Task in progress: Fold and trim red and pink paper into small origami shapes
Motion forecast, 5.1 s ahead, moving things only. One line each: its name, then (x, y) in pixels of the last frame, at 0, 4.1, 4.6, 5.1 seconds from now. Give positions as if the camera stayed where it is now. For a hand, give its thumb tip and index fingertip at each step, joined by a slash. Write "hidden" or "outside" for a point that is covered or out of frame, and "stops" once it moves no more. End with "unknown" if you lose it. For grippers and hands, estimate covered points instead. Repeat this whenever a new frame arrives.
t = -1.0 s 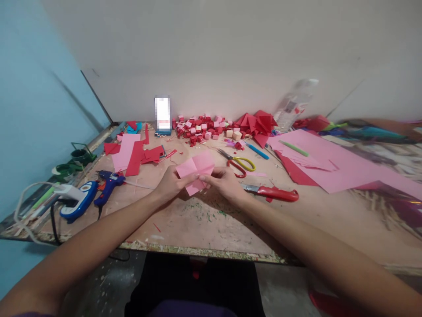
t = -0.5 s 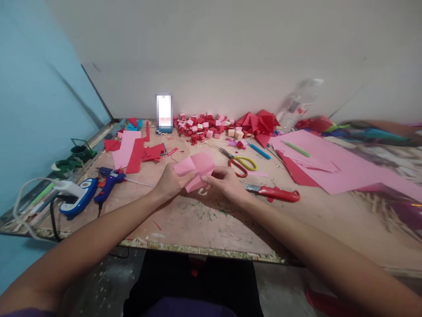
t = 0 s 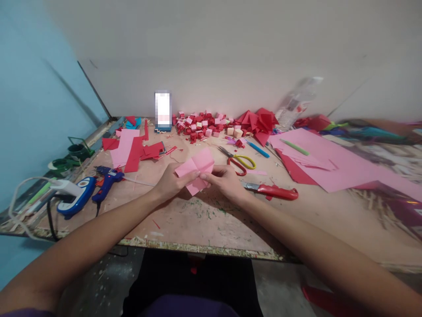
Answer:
left hand: (202, 172)/(198, 178) (198, 169)/(191, 172) unknown

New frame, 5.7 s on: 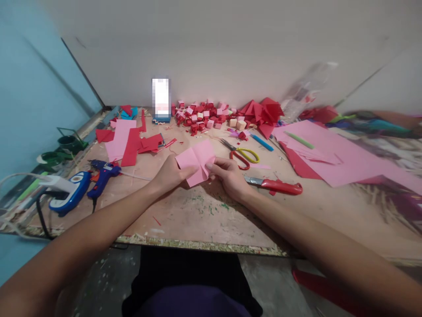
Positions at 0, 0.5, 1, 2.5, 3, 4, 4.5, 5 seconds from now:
folded pink origami paper: (196, 163) (196, 163) (195, 163) (194, 161) (191, 154) (200, 146) (206, 152) (206, 154)
left hand: (197, 168)/(197, 164) (201, 168)/(198, 166) (199, 167)/(197, 167) (197, 164)/(194, 165) (196, 158)/(192, 157) (206, 148)/(197, 145) (214, 154)/(207, 150) (210, 158)/(208, 152)
right hand: (205, 164)/(206, 171) (203, 164)/(204, 172) (204, 163)/(206, 174) (201, 166)/(205, 180) (199, 164)/(200, 175) (214, 160)/(214, 170) (215, 156)/(216, 168) (218, 155)/(218, 165)

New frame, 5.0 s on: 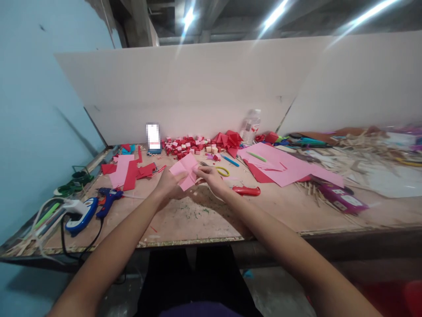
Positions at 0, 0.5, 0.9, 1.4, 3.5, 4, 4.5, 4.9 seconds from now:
left hand: (188, 173)/(188, 170) (185, 175)/(186, 173) (185, 174)/(186, 170) (187, 181)/(189, 176) (188, 184)/(187, 175) (192, 180)/(192, 174) unknown

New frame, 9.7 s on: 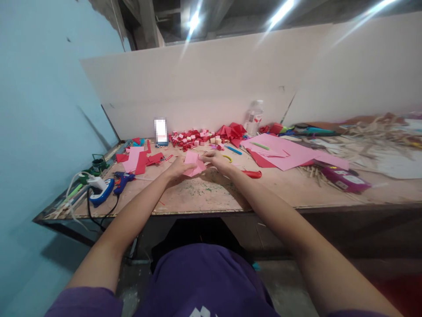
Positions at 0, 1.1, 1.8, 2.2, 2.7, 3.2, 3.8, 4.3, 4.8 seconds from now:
folded pink origami paper: (193, 163) (193, 159) (198, 147) (196, 149) (195, 148) stops
left hand: (197, 166)/(198, 161) (192, 164)/(189, 164) (193, 156)/(191, 154) (196, 162)/(192, 164) (194, 158)/(191, 160) (191, 155)/(189, 157) stops
right hand: (198, 159)/(200, 162) (200, 157)/(203, 160) (200, 154)/(205, 157) (198, 155)/(202, 158) (199, 150)/(203, 156) (203, 150)/(203, 152) stops

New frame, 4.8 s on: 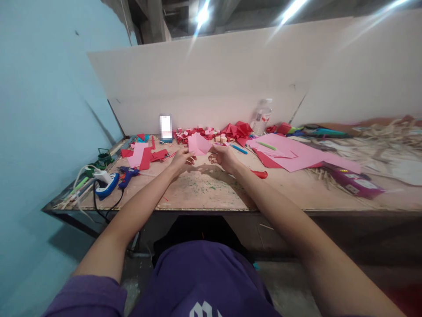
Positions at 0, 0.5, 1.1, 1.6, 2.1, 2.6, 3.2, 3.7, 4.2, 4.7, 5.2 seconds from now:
folded pink origami paper: (198, 144) (201, 147) (198, 152) (198, 152) (197, 154) (198, 153) (198, 155) (199, 154) (197, 153) stops
left hand: (196, 152)/(194, 155) (199, 155)/(197, 158) (201, 156)/(198, 159) (203, 157)/(198, 160) (202, 157)/(198, 159) stops
right hand: (211, 146)/(210, 148) (206, 147)/(210, 150) (201, 156)/(205, 159) (200, 158)/(207, 163) stops

